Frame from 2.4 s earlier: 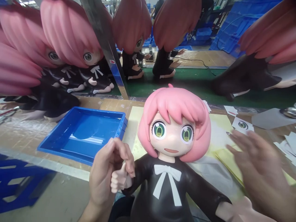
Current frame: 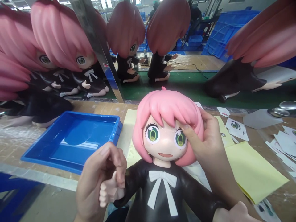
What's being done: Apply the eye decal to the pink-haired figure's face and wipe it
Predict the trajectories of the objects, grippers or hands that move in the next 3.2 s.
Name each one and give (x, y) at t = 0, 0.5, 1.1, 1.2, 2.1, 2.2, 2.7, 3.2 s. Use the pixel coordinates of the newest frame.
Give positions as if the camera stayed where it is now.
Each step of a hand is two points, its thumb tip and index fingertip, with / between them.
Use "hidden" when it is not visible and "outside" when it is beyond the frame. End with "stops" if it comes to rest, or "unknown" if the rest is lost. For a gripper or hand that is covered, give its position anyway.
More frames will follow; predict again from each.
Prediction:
left hand: (114, 144)/(115, 168) (118, 140)/(130, 148) (180, 149)/(178, 129) (182, 153)/(179, 127) (175, 156)/(175, 139) (176, 157)/(176, 135) (158, 152)/(159, 141) (133, 142)/(140, 139)
right hand: (181, 123)/(196, 109) (181, 128)/(196, 110) (180, 136)/(197, 114) (179, 139)/(198, 116) (182, 141)/(194, 117) (182, 141)/(194, 118) (183, 140)/(195, 118) (185, 134)/(196, 116)

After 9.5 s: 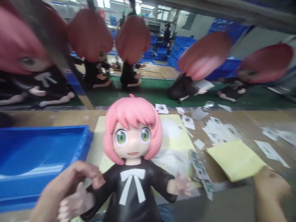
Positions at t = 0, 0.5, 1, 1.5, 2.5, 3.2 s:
white wiping cloth: (172, 162) (172, 162) (177, 158) (210, 159) hidden hidden

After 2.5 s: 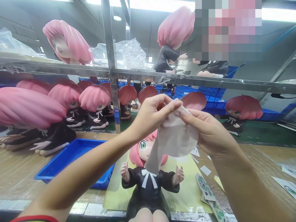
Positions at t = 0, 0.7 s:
white wiping cloth: (175, 134) (170, 179)
left hand: (191, 102)/(176, 112) (174, 131)/(166, 140)
right hand: (178, 112)/(170, 115) (176, 146)/(163, 141)

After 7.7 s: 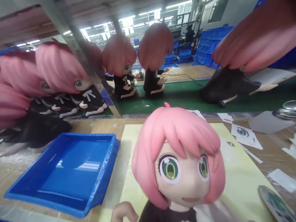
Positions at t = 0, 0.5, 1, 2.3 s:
pink-haired figure in black dress: hidden (161, 216) (155, 216) outside
white wiping cloth: hidden (188, 182) (165, 184) (211, 202)

